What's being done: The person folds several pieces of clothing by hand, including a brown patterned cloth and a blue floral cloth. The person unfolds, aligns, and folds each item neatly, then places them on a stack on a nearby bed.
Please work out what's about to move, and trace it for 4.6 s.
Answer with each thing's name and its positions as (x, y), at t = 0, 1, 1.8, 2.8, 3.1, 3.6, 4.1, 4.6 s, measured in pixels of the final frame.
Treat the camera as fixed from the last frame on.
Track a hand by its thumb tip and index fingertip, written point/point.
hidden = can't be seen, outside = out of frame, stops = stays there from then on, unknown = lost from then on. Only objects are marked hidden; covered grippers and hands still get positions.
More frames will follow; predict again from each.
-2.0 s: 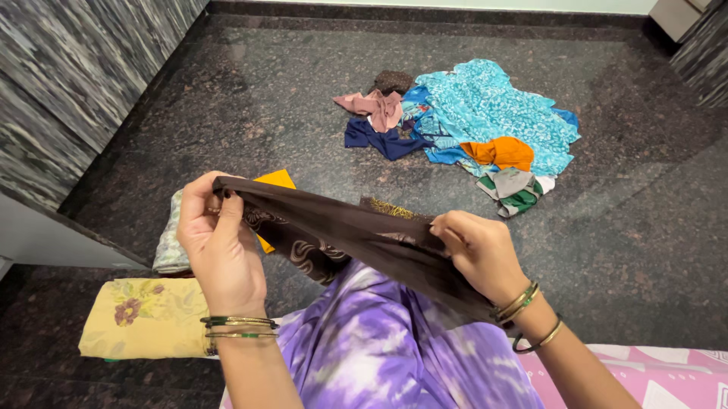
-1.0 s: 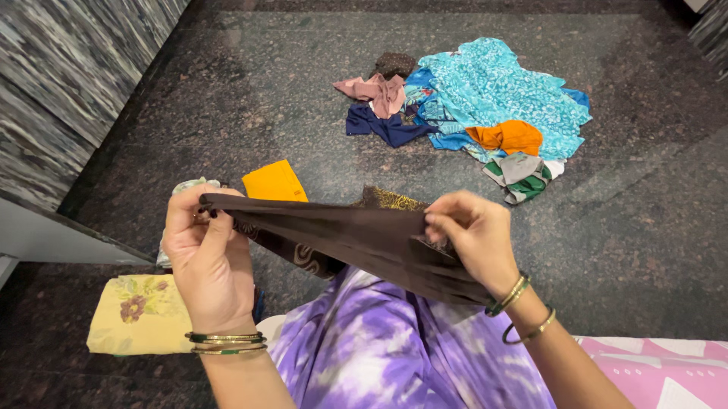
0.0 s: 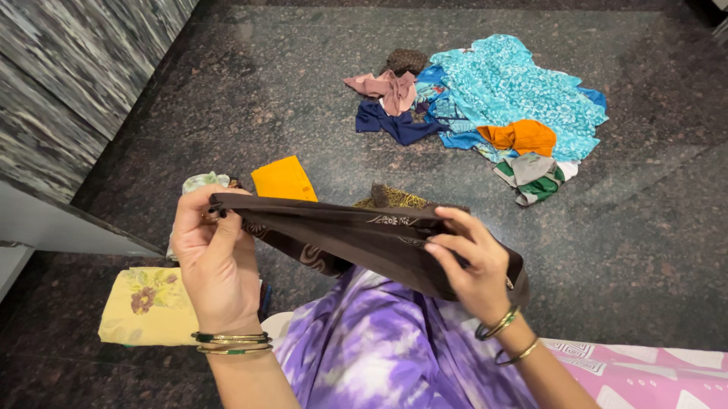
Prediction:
left hand: (231, 208)/(220, 193) (257, 231)/(246, 216) (246, 219)/(238, 214) (232, 215)/(224, 207) (232, 213)/(224, 207) (236, 215)/(229, 208) (230, 212)/(221, 208) (230, 214)/(221, 205)
right hand: (430, 247)/(434, 240) (461, 251)/(467, 246) (471, 229)/(472, 225) (419, 277)/(424, 265) (405, 282)/(413, 267) (414, 280)/(417, 265) (450, 256)/(454, 252) (458, 248)/(457, 244)

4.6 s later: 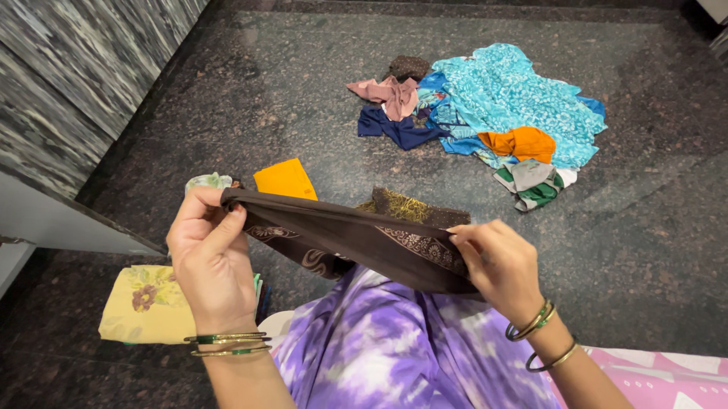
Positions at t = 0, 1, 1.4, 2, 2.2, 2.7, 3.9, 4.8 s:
brown patterned cloth: (364, 241) (367, 239) (364, 238) (363, 236) (364, 236) (346, 225) (373, 158) (401, 253)
left hand: (237, 207)/(228, 198) (234, 204)/(225, 199) (234, 206)/(226, 199) (236, 203)/(227, 198) (231, 201)/(222, 198) (240, 205)/(232, 203) outside (253, 203)/(240, 193)
right hand: (461, 244)/(460, 239) (414, 286)/(420, 267) (442, 256)/(442, 252) (461, 241)/(467, 235) (452, 262)/(443, 253) (465, 226)/(467, 222) (443, 234)/(436, 216) (558, 372)/(548, 359)

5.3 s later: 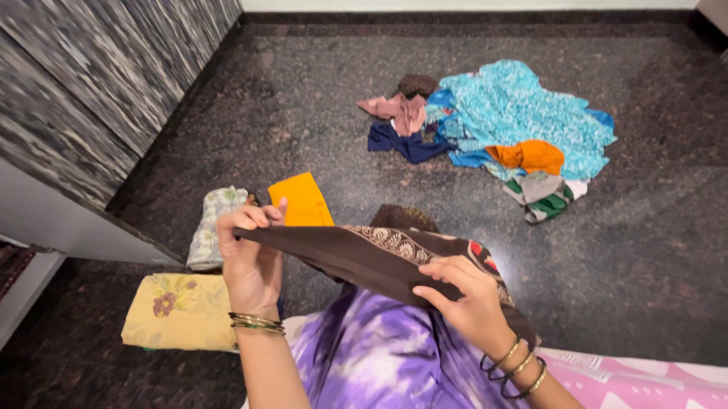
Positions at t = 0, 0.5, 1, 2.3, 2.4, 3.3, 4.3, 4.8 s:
brown patterned cloth: (381, 264) (382, 259) (380, 259) (417, 242) (414, 241) (384, 259) (384, 258) (401, 253)
right hand: (419, 290)/(425, 269) (423, 283)/(424, 268) (446, 253)/(449, 248) (482, 140)/(474, 132) (479, 146)/(474, 140) (418, 301)/(425, 282) (404, 294)/(407, 284) (467, 205)/(469, 196)

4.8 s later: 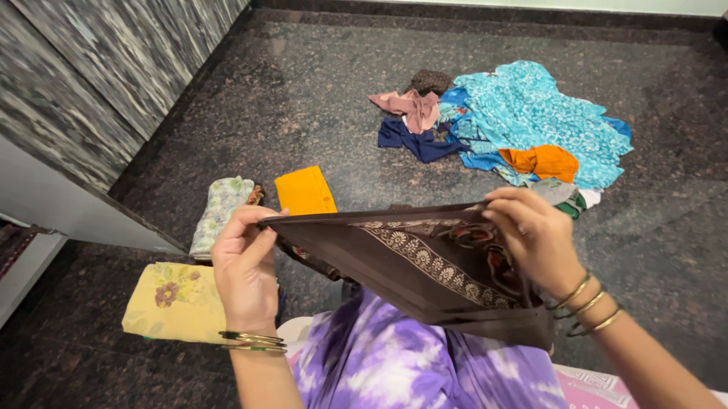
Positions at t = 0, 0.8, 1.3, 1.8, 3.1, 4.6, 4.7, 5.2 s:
brown patterned cloth: (421, 261) (421, 266) (405, 265) stops
right hand: (490, 218)/(492, 208) (502, 215)/(505, 212) (476, 282)/(474, 281) (445, 316)/(446, 302) (439, 307)/(440, 298) (465, 277)/(467, 270) (472, 269)/(474, 263) (477, 258)/(487, 254)

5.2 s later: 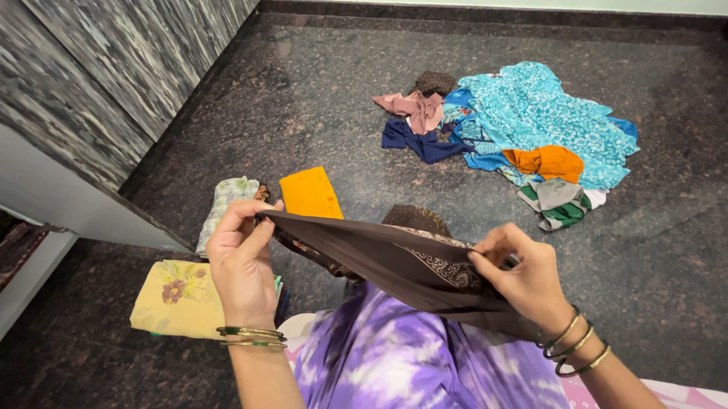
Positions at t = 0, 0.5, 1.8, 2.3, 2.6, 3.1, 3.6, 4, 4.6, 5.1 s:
right hand: (476, 255)/(486, 251) (457, 293)/(459, 278) (457, 292)/(456, 281) (443, 294)/(447, 284) (466, 283)/(469, 278) (478, 276)/(473, 272) (432, 310)/(442, 292) (444, 302)/(444, 291) (473, 267)/(476, 255) (437, 320)/(447, 300)

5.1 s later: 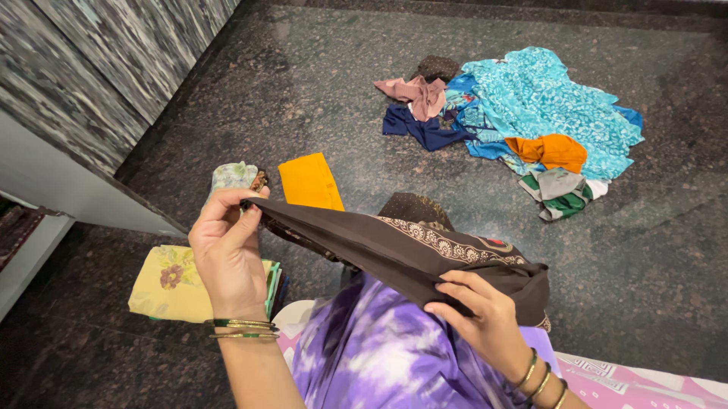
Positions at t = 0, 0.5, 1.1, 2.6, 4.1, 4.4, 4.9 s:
brown patterned cloth: (404, 248) (403, 248) (404, 247) (394, 243) (444, 213) (450, 218) (441, 160)
left hand: (257, 205)/(252, 192) (258, 207)/(252, 194) (258, 208)/(252, 193) (249, 202)/(245, 188) (403, 110)/(411, 118) (468, 180)/(468, 186) (390, 10)/(392, 4)
right hand: (433, 308)/(443, 288) (425, 306)/(439, 287) (426, 296)/(432, 285) (448, 293)/(454, 285) (494, 179)/(484, 188) (476, 200)/(482, 194) (501, 160)/(487, 154)

